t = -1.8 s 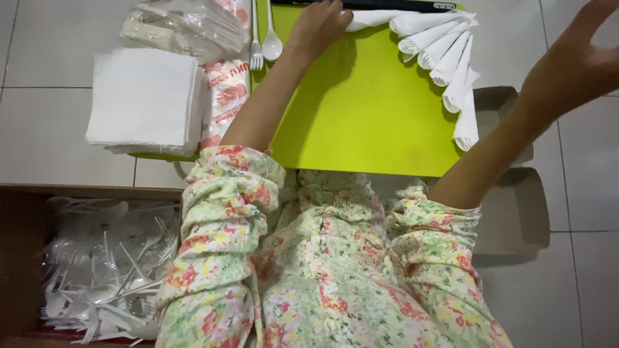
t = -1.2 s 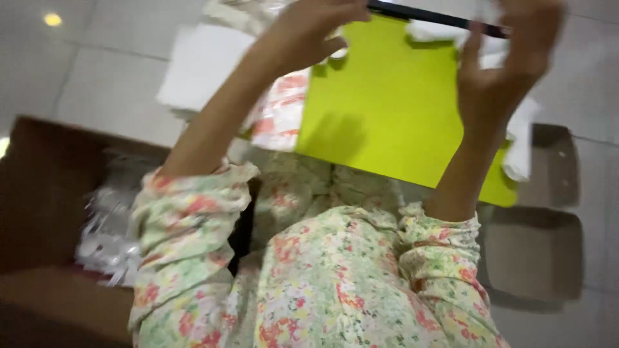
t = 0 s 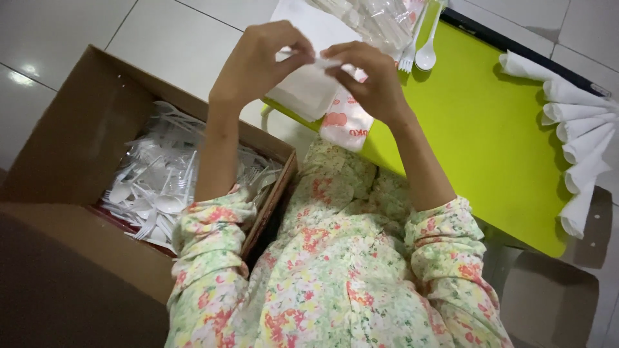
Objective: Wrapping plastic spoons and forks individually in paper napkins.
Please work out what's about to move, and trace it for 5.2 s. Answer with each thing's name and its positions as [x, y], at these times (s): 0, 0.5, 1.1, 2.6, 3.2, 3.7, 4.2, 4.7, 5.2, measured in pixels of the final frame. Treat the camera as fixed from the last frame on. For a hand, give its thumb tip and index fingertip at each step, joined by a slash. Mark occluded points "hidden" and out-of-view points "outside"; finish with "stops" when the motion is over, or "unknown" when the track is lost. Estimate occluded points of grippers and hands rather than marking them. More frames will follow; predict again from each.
white paper napkin: [311, 66] [442, 57] [455, 134] [470, 129] [481, 127] stops
white plastic spoon: [428, 48] [428, 48] [428, 48] [428, 48] [416, 30] [442, 19] [496, 26] [558, 34] [452, 31]
left hand: [311, 60]/[310, 54] [386, 31]/[380, 0] [413, 168]/[422, 148] [428, 216]/[413, 210] outside [461, 134]/[486, 123] unknown
right hand: [329, 74]/[326, 66] [506, 37]/[516, 43] [480, 109]/[496, 91] [459, 130]/[473, 92] [407, 52]/[405, 50] [445, 32]/[442, 31] [400, 64]/[394, 39] [276, 242]/[247, 238] [406, 69]/[416, 64]

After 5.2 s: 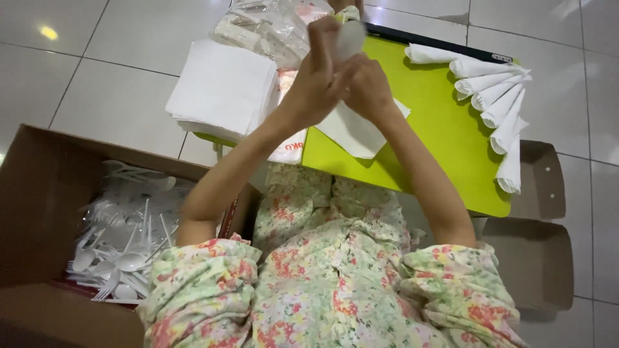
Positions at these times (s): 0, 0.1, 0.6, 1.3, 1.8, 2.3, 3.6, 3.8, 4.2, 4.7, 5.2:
white paper napkin: [354, 129] [354, 129] [354, 129] [354, 129] [354, 129] [354, 129] [354, 129] [354, 129] [354, 129] [354, 129] [380, 110]
white plastic spoon: [349, 41] [332, 37] [305, 42] [309, 59] [350, 60] [335, 67] [365, 135] [368, 137] [367, 141] [368, 141] hidden
white plastic fork: [327, 65] [327, 65] [329, 66] [316, 49] [348, 59] [333, 65] [363, 136] [365, 139] [365, 142] [365, 142] hidden
left hand: [361, 58]/[338, 25] [348, 57]/[323, 28] [315, 50]/[303, 26] [332, 55]/[333, 36] [330, 31]/[353, 32] [305, 32]/[335, 37] [341, 138]/[351, 132] [345, 137]/[352, 132] [346, 143]/[350, 138] stops
right hand: [339, 77]/[347, 70] [330, 82]/[331, 73] [333, 71]/[330, 74] [331, 107]/[338, 93] [375, 90]/[383, 84] [355, 100]/[360, 101] [383, 142]/[383, 133] [391, 140]/[389, 133] [394, 141]/[392, 135] [393, 139]/[391, 132] [371, 140]/[371, 137]

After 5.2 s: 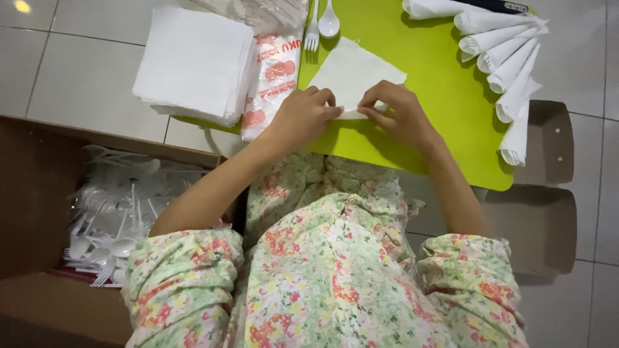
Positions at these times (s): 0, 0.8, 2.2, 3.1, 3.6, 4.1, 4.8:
left hand: [328, 115]/[338, 112] [319, 116]/[333, 109] [309, 101]/[313, 84] [306, 84]/[302, 78] [308, 88]/[310, 77] [308, 92]/[308, 67] [304, 79]/[303, 74]
right hand: [359, 112]/[358, 109] [349, 105]/[354, 103] [381, 91]/[383, 93] [383, 84]/[382, 83] [380, 84]/[381, 86] [385, 87]/[385, 88] [384, 92]/[385, 91]

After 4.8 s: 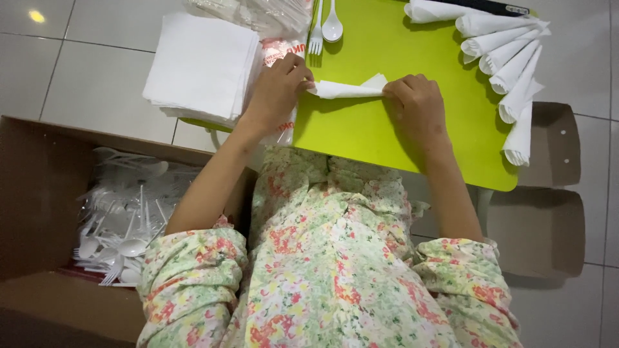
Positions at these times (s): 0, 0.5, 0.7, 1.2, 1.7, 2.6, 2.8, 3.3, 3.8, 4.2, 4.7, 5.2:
white paper napkin: [346, 90] [342, 88] [342, 86] [343, 86] [342, 92] [376, 39] [372, 41] [420, 27] stops
white paper napkin: [201, 65] [201, 65] [201, 65] [201, 65] [201, 65] [201, 65] [201, 65] [201, 65] [201, 65] [179, 50] [213, 66] [317, 39]
left hand: [308, 82]/[307, 77] [292, 87]/[309, 68] [299, 95]/[310, 74] [307, 85]/[310, 74] [316, 102]/[315, 82] [337, 68]/[347, 59] [334, 72]/[343, 66] [306, 86]/[309, 59] [222, 124]/[214, 102] [209, 106]/[210, 94] [205, 85]/[202, 70] [323, 91]/[332, 90]
right hand: [387, 94]/[388, 93] [386, 94]/[385, 90] [385, 95]/[384, 89] [381, 91]/[381, 87] [374, 89]/[381, 91] [404, 61]/[412, 35] [382, 63]/[388, 39] [327, 74]/[327, 66] [262, 100]/[243, 94] [245, 117]/[230, 88] [363, 169]/[338, 136] [350, 181]/[326, 156]

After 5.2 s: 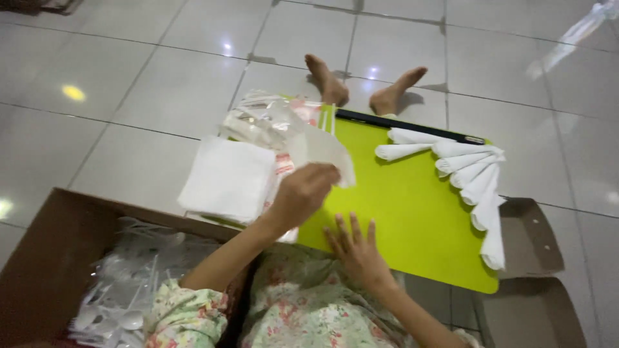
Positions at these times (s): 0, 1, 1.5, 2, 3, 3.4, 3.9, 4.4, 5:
white paper napkin: [321, 155] [360, 181] [372, 187] [353, 192] [339, 193] stops
white plastic spoon: [333, 121] [333, 121] [333, 121] [333, 121] [325, 133] [335, 140] [332, 176] [321, 166] [330, 179]
white plastic fork: [314, 128] [314, 128] [314, 128] [314, 128] [307, 138] [317, 159] [326, 177] [318, 167] [327, 179]
left hand: [325, 179]/[333, 179] [365, 226]/[369, 202] [370, 239]/[375, 216] [360, 234]/[361, 204] [311, 154]/[310, 151] [313, 167]/[318, 159] [321, 183]/[324, 173] [309, 166]/[310, 149] [314, 169]/[322, 165]

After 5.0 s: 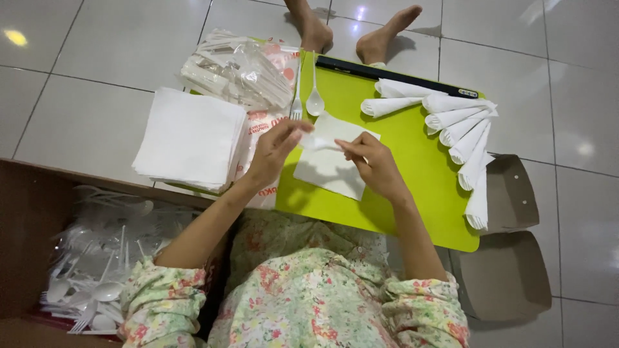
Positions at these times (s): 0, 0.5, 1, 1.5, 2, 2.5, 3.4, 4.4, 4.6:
white paper napkin: [334, 158] [345, 148] [351, 145] [341, 149] [341, 149] [341, 149] [341, 149] [339, 138] [338, 138]
white plastic spoon: [319, 144] [336, 177] [339, 164] [341, 163] [342, 174] [342, 174] [341, 171] hidden hidden
white plastic fork: [317, 145] [334, 178] [337, 164] [339, 163] [340, 175] [340, 175] [339, 171] hidden hidden
left hand: [300, 133]/[309, 128] [314, 177]/[324, 169] [312, 169]/[323, 157] [323, 168]/[330, 158] [323, 181]/[330, 172] [322, 183]/[330, 173] [321, 175]/[328, 169] [313, 179]/[330, 162] [310, 182]/[332, 167]
right hand: [351, 154]/[337, 141] [344, 182]/[349, 165] [360, 181]/[372, 152] [375, 172]/[375, 161] [376, 176]/[371, 168] [379, 178]/[370, 169] [338, 200]/[367, 175] [348, 163]/[344, 159] [346, 162]/[343, 156]

